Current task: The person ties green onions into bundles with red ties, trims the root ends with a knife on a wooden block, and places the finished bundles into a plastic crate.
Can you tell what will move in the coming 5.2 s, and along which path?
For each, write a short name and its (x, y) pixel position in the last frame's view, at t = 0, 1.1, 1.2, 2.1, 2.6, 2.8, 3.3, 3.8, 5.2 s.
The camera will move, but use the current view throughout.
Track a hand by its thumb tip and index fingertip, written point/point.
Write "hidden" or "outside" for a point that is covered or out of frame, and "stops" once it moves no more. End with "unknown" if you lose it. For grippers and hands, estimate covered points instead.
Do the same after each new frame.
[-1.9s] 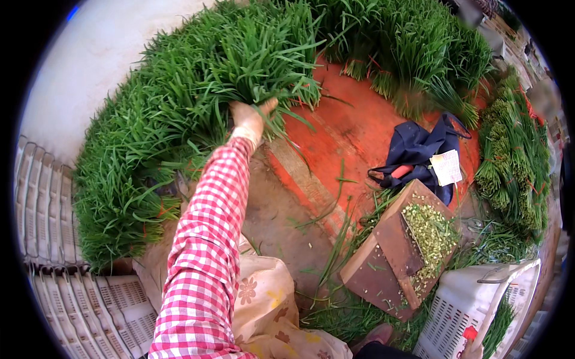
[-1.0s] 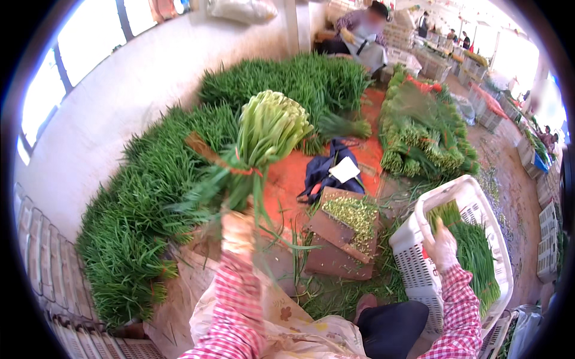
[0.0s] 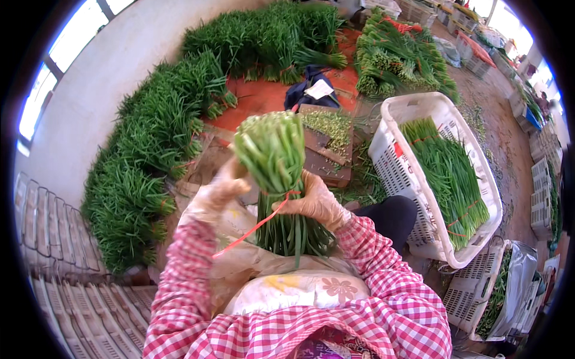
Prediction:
green onion bundle with red tie: (282, 187) (263, 199) (263, 199) (278, 203) (286, 203) (284, 194) (277, 205) (281, 199) (280, 198)
left hand: (241, 185)/(252, 139) (261, 182)/(262, 161) (263, 182)/(264, 161) (294, 189)/(273, 171) (305, 194)/(282, 167) (261, 182)/(279, 171) (290, 199)/(272, 174) (295, 214)/(249, 152) (291, 200)/(263, 160)
right hand: (276, 208)/(276, 173) (311, 186)/(320, 175) (296, 193)/(306, 180) (316, 160)/(320, 151) (294, 204)/(300, 204) (284, 200)/(282, 187) (337, 178)/(335, 176) (273, 210)/(303, 165) (275, 193)/(276, 189)

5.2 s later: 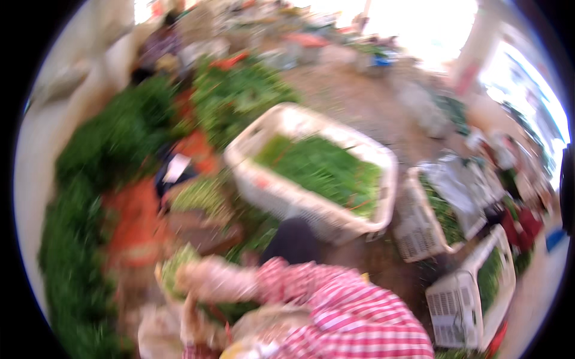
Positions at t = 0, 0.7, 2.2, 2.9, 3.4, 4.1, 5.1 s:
green onion bundle with red tie: (193, 287) (167, 264) (186, 268) (187, 267) (183, 268) (161, 253) (155, 297)
broad-bladed knife: (198, 224) (198, 224) (215, 230) (212, 229) (201, 235) hidden (191, 233)
left hand: (200, 285)/(163, 263) (162, 240)/(151, 224) (213, 243)/(198, 243) (213, 244)/(198, 241) (212, 245)/(197, 241) (221, 275)/(222, 239) (136, 307)/(153, 277)
right hand: (187, 285)/(186, 282) (205, 258)/(197, 239) (237, 231)/(239, 228) (232, 230)/(235, 227) (212, 230)/(214, 230) (184, 230)/(187, 264) (219, 238)/(212, 245)

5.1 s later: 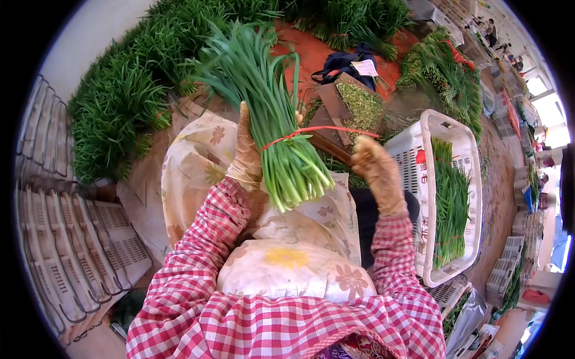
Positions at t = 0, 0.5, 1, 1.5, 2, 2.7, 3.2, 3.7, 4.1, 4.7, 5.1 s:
green onion bundle with red tie: (268, 117) (281, 120) (289, 121) (274, 50) (238, 128) (212, 183) (206, 201) (205, 203) (209, 205) stops
left hand: (239, 104)/(287, 103) (259, 109)/(285, 113) (290, 133)/(286, 122) (257, 68)/(256, 56) (209, 170)/(194, 140) (188, 222)/(179, 196) (186, 238)/(178, 210) (185, 242)/(178, 214) (187, 241)/(182, 213) (189, 239)/(182, 213) (184, 238)/(183, 214)
right hand: (378, 147)/(362, 142) (299, 205)/(298, 202) (312, 157)/(308, 146) (381, 121)/(370, 119) (293, 160)/(289, 143) (296, 172)/(305, 155) (341, 170)/(333, 181) (330, 141)/(333, 168) (261, 128)/(263, 153) (251, 120)/(262, 135) (328, 124)/(321, 136)

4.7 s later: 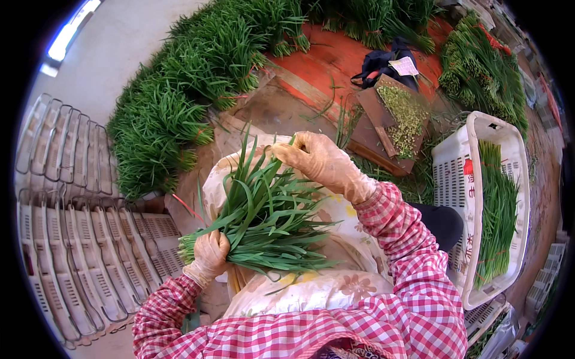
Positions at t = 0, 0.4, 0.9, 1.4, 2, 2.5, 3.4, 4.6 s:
green onion bundle with red tie: (252, 224) (253, 226) (255, 226) (254, 226) (256, 225) (250, 216) (249, 214) (240, 233)
left hand: (232, 256)/(224, 234) (226, 256)/(225, 235) (226, 255)/(226, 237) (227, 255)/(225, 238) (233, 256)/(225, 239) (232, 251)/(225, 234) (236, 251)/(228, 233) (220, 253)/(215, 231)
right hand: (276, 155)/(292, 165) (353, 162)/(348, 173) (307, 102)/(312, 121) (287, 104)/(280, 124) (340, 98)/(338, 130) (389, 141)/(372, 138) (282, 237)/(293, 235) (288, 222)/(299, 204)

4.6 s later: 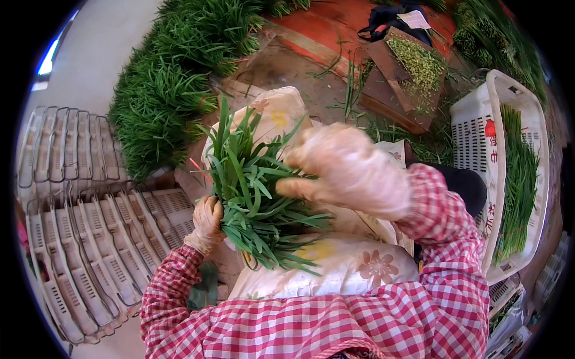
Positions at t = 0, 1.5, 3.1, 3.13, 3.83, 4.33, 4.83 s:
green onion bundle with red tie: (247, 199) (244, 176) (249, 184) (251, 182) (249, 190) (252, 191) (244, 186)
left hand: (228, 222)/(220, 200) (229, 210)/(228, 194) (234, 214)/(223, 199) (234, 213)/(223, 198) (233, 216)/(222, 203) (234, 219)/(222, 204) (224, 215)/(218, 192)
right hand: (287, 185)/(300, 163) (285, 221)/(282, 212) (393, 202)/(398, 198) (394, 194)/(396, 189) (292, 209)/(331, 200) (259, 119)/(281, 127) (401, 84)/(384, 87)

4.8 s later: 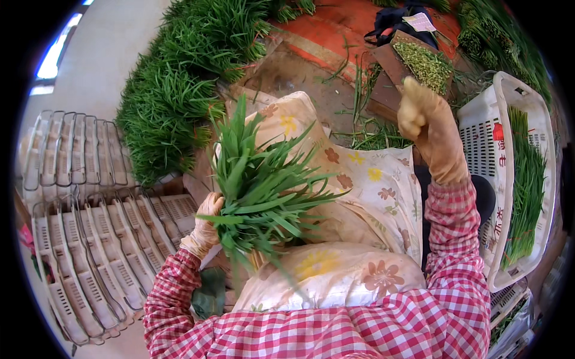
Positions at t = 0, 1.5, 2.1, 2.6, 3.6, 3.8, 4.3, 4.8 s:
green onion bundle with red tie: (253, 193) (265, 192) (275, 186) (280, 187) (262, 167) (253, 168) (249, 128) (278, 165)
left hand: (233, 222)/(227, 199) (243, 223)/(233, 207) (251, 221)/(244, 204) (251, 219)/(242, 204) (258, 194)/(253, 173) (246, 191)/(246, 174) (243, 115)/(253, 109) (269, 145)/(279, 129)
right hand: (413, 91)/(395, 94) (359, 109)/(351, 134) (287, 94)/(285, 101) (287, 141)/(272, 115) (395, 138)/(392, 147) (372, 180)/(381, 152) (343, 188)/(340, 178) (341, 172)/(349, 145)

